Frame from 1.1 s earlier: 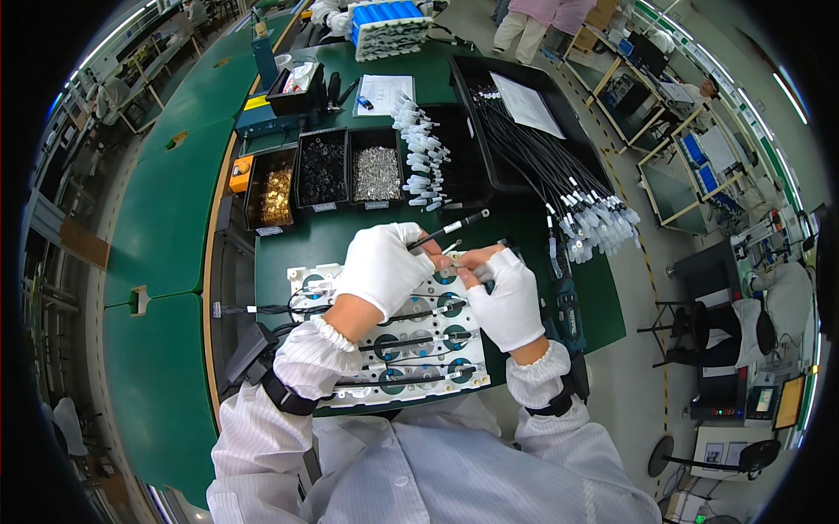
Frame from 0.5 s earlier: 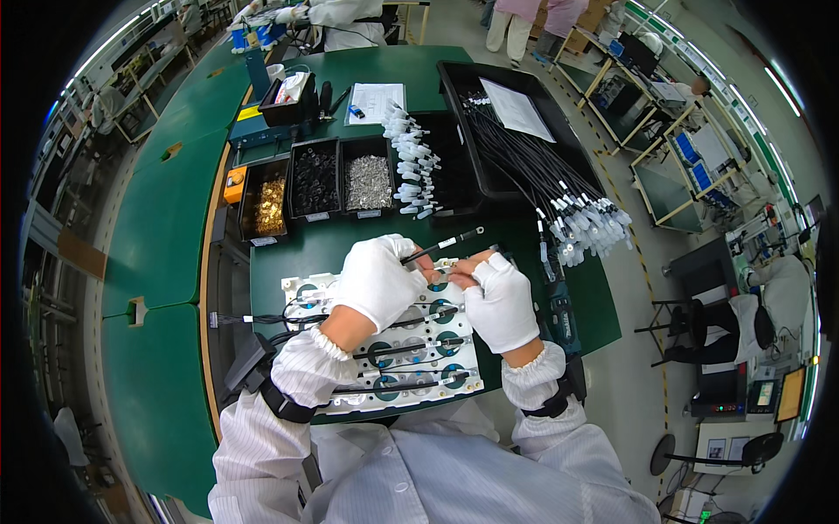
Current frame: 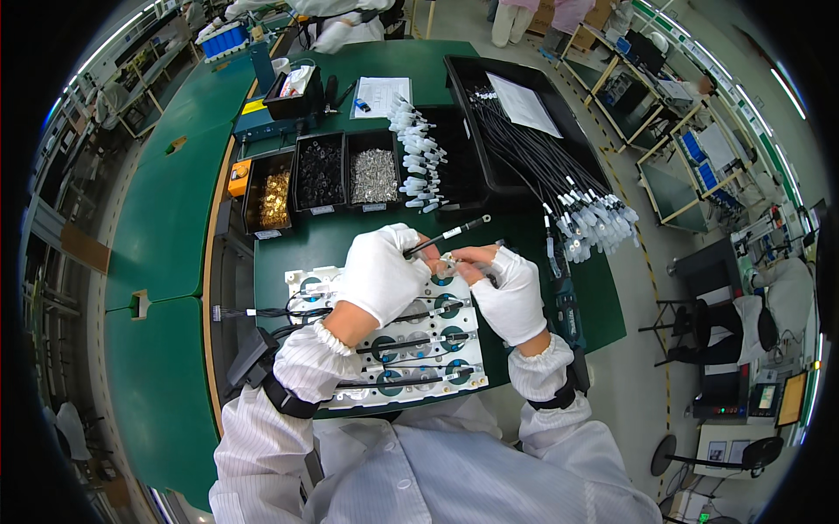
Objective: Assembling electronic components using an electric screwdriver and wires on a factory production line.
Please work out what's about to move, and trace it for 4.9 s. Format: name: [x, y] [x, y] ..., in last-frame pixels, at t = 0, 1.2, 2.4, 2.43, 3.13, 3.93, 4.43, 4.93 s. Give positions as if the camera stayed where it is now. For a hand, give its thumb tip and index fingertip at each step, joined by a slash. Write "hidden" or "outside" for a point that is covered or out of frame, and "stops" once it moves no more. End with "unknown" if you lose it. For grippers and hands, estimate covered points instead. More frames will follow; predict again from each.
black cable with ring terminal: [425, 244] [416, 267] [378, 276] [380, 276] [341, 279] [349, 279] [358, 276] [357, 274]
teal and black electric screwdriver: hidden hidden hidden hidden [515, 355] [515, 355] [496, 318] [619, 260]
left hand: [438, 266]/[427, 257] [407, 266]/[420, 257] [289, 271]/[293, 254] [308, 263]/[315, 246] [439, 274]/[437, 270] [450, 274]/[445, 271] [439, 269]/[441, 267] [442, 276]/[436, 267]
right hand: [461, 268]/[459, 259] [471, 269]/[462, 255] [466, 277]/[465, 272] [467, 276]/[464, 271] [473, 274]/[464, 268] [507, 335]/[534, 325] [499, 354]/[520, 341] [679, 284]/[612, 214]

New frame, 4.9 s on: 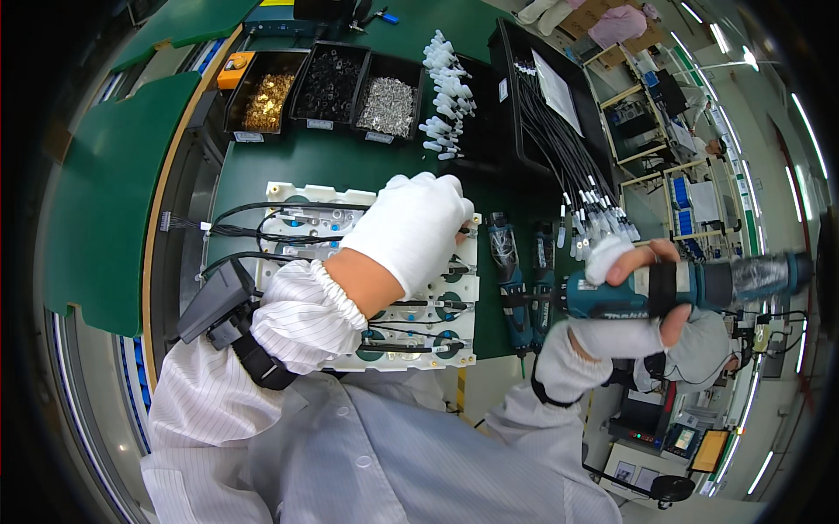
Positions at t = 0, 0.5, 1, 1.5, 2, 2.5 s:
black cable with ring terminal: [347, 207] [350, 209] [355, 208] [363, 203] [368, 202] [359, 204]
teal and black electric screwdriver: [682, 286] [633, 231] [614, 196] [643, 245] [644, 267] [499, 278]
left hand: [452, 235]/[447, 224] [457, 237]/[452, 225] [447, 231]/[448, 227] [459, 271]/[455, 260] [457, 270]/[456, 264] [251, 209]/[254, 180]
right hand: [693, 320]/[657, 237] [607, 268]/[577, 195] [576, 220]/[546, 184] [604, 269]/[564, 213] [563, 264]/[542, 218] [481, 312]/[508, 306]

